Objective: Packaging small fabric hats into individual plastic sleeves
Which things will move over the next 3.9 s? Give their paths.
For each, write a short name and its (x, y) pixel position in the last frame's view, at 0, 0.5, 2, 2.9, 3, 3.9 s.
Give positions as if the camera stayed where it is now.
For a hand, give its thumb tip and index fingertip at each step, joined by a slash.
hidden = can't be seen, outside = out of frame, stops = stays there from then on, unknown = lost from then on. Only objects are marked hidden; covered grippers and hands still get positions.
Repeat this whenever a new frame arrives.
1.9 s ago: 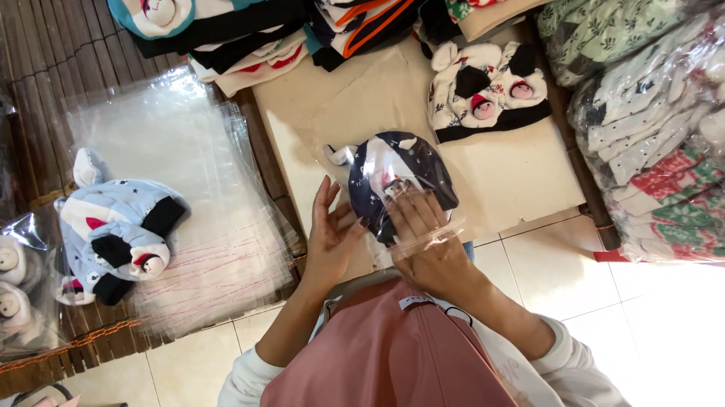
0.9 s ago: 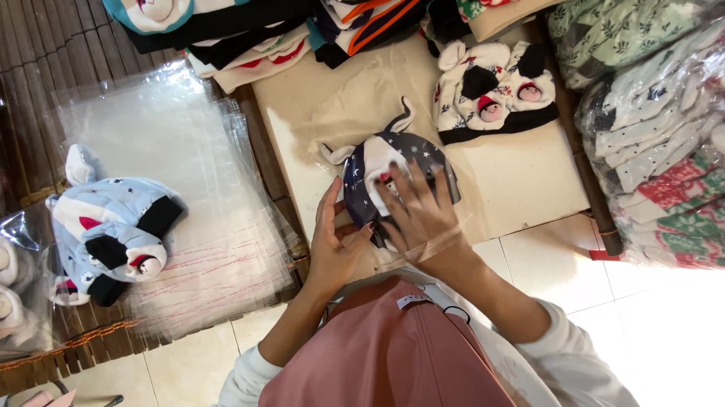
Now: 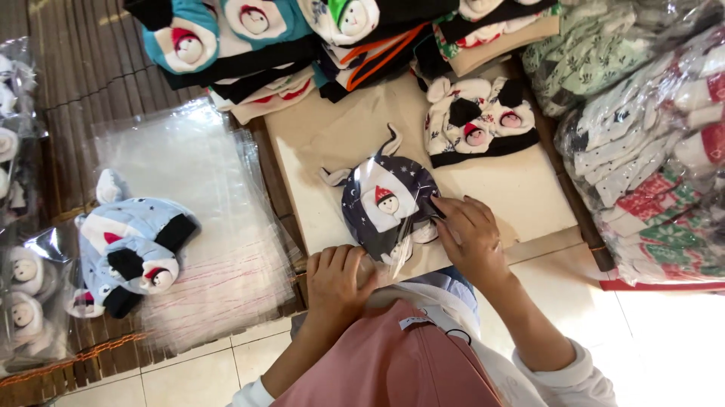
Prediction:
navy star-print baby hat with booties: (391, 203) (362, 153) (364, 176) (386, 175) (386, 175) (384, 164)
clear plastic sleeve: (376, 183) (360, 148) (368, 198) (387, 185) (387, 185) (386, 168)
left hand: (388, 269)/(365, 251) (288, 171)/(286, 168) (312, 246)/(317, 244) (330, 252)/(328, 233) (330, 243)/(332, 231) (335, 196)/(317, 169)
right hand: (434, 221)/(433, 202) (429, 122)/(427, 123) (445, 209)/(440, 203) (461, 210)/(459, 210) (460, 211)/(460, 212) (428, 195)/(437, 171)

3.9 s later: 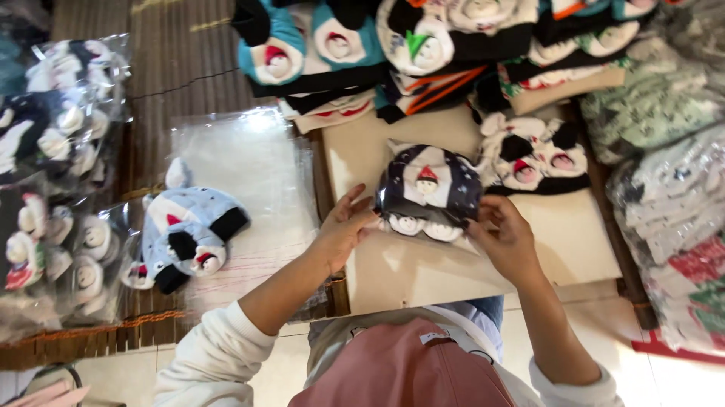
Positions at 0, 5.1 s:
white floral baby hat with ears: (530, 156) (441, 200)
white floral bootie with black cuff: (519, 161) (422, 203)
white floral bootie with black cuff: (564, 153) (474, 192)
right hand: (466, 226)/(478, 203) (412, 228)/(409, 218)

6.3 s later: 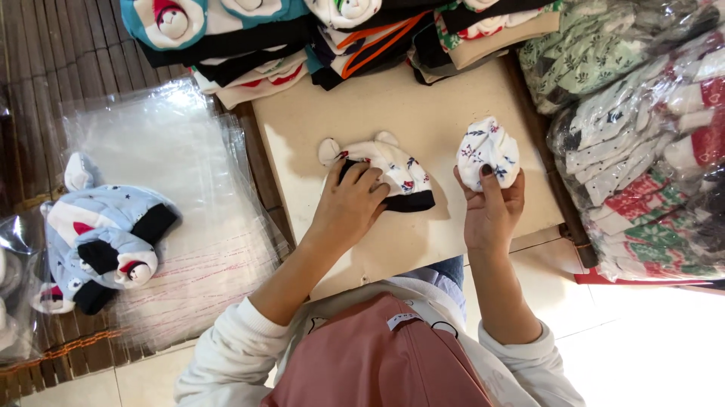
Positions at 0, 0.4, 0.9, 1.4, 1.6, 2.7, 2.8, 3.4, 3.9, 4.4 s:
white floral bootie with black cuff: (353, 173) (356, 177) (359, 182) (362, 188) (352, 188) (371, 212) stops
white floral bootie with black cuff: (488, 154) (392, 186) (407, 158) hidden hidden (422, 192) (421, 194) (411, 203) stops
left hand: (386, 205)/(385, 188) (382, 169)/(381, 166) (395, 170)/(392, 164) (365, 226)/(334, 174) (355, 227)/(326, 175) (363, 202)/(360, 189) (362, 208)/(360, 188) (359, 215)/(358, 191) (359, 220)/(363, 206) (356, 227)/(358, 206)
right hand: (488, 167)/(501, 158) (411, 219)/(406, 204) (408, 194)/(402, 190) (383, 218)/(379, 191) (362, 202)/(353, 180) (374, 221)/(374, 213) (394, 222)/(388, 212) (385, 227)/(385, 210) (378, 234)/(378, 227) (418, 215)/(422, 206)

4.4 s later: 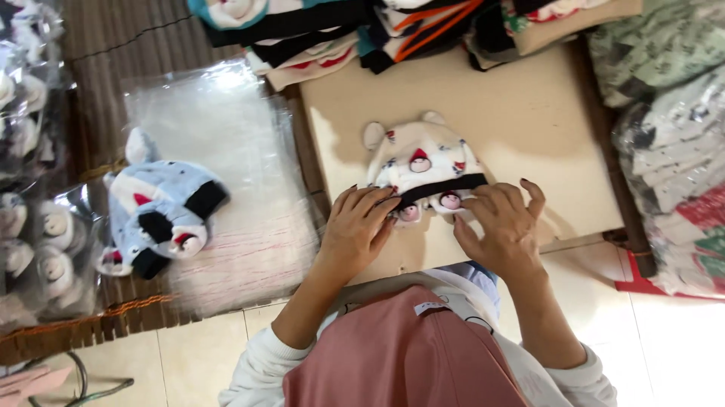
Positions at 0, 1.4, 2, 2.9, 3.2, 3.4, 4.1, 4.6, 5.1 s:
white floral baby hat with ears: (424, 162) (432, 164) (435, 163) (479, 141) (483, 132) (487, 127) (541, 144) (550, 160) (531, 163)
clear plastic sleeve: hidden (240, 188) (345, 166) (370, 168) (371, 168) (375, 171) (373, 163) (388, 159) (372, 165)
left hand: (394, 219)/(398, 198) (222, 210)/(184, 204) (371, 237)/(367, 202) (427, 251)/(424, 204) (423, 254)/(421, 202) (396, 252)/(397, 217) (396, 200)/(386, 175) (389, 221)/(388, 210) (369, 188)/(357, 168)
right hand: (459, 212)/(464, 203) (248, 223)/(243, 216) (434, 200)/(427, 179) (513, 133)/(515, 100) (470, 176)/(487, 138) (491, 161)/(497, 136) (579, 163)/(572, 162) (591, 184)/(585, 182) (575, 185)/(566, 183)

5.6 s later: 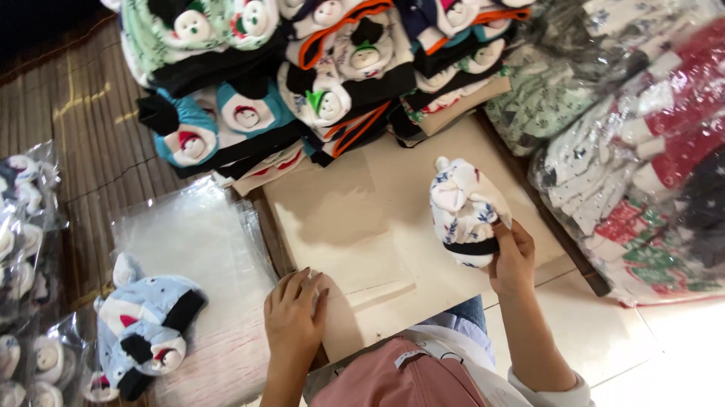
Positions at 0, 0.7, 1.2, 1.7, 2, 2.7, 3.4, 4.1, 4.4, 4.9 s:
white floral baby hat with ears: (467, 211) (427, 240) (373, 277) (407, 239) (380, 253) (370, 233) (372, 241) (374, 240) (382, 236) (381, 228)
clear plastic sleeve: (340, 235) (342, 235) (336, 232) (341, 226) (345, 226) (348, 221) (363, 222) (362, 218) (365, 221) (369, 216)
left hand: (324, 294)/(319, 276) (353, 269)/(302, 226) (319, 256)/(300, 224) (334, 254)/(339, 236) (339, 251)/(343, 233) (396, 284)/(404, 268) (362, 283)/(368, 271) stops
right hand: (501, 227)/(491, 218) (465, 257)/(457, 241) (402, 284)/(390, 271) (437, 236)/(433, 247) (403, 265)/(398, 251) (394, 258)/(384, 233) (365, 277)/(377, 232) (374, 279)/(376, 236) (396, 281)/(392, 246) (382, 267)/(374, 241)

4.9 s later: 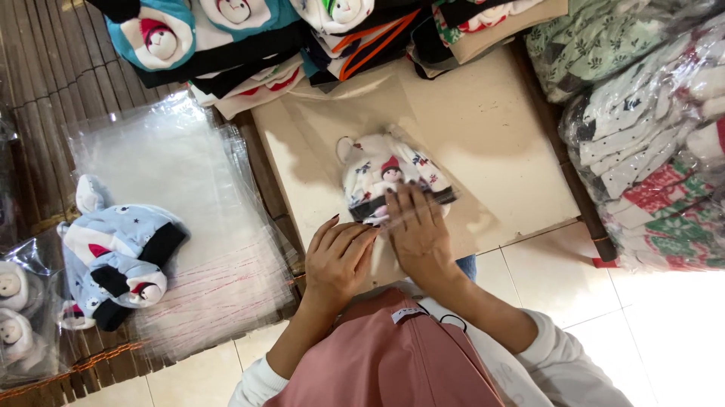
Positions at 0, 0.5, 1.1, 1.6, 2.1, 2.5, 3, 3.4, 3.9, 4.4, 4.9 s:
white floral baby hat with ears: (393, 179) (361, 187) (357, 194) (373, 201) (366, 186) (365, 184) (335, 117) (360, 152) (358, 155) (357, 151) (364, 159)
white floral bootie with black cuff: hidden hidden hidden (347, 245) (352, 232) (353, 229) (298, 126) (334, 190) (329, 192) (325, 181) (336, 197)
white floral bootie with black cuff: hidden hidden hidden (401, 247) (403, 221) (403, 215) (361, 115) (376, 194) (375, 197) (372, 180) (382, 196)
clear plastic sleeve: (379, 164) (352, 175) (352, 178) (364, 176) (359, 175) (360, 172) (337, 115) (366, 188) (367, 189) (362, 173) (368, 175)
left hand: (372, 237)/(376, 228) (349, 242)/(349, 238) (348, 238)/(343, 221) (358, 251)/(338, 224) (344, 246)/(341, 231) (334, 242)/(328, 229) (253, 142)/(255, 130) (292, 255)/(299, 237) (320, 235)/(323, 231) (299, 213)/(302, 209) (311, 239)/(318, 230)
right hand: (388, 222)/(382, 192) (354, 244)/(376, 189) (367, 246)/(363, 200) (424, 255)/(433, 226) (427, 213)/(427, 201) (435, 203)/(425, 186) (436, 79)/(412, 76) (471, 202)/(455, 183) (427, 205)/(426, 202) (442, 185)/(437, 177) (451, 199)/(444, 190)

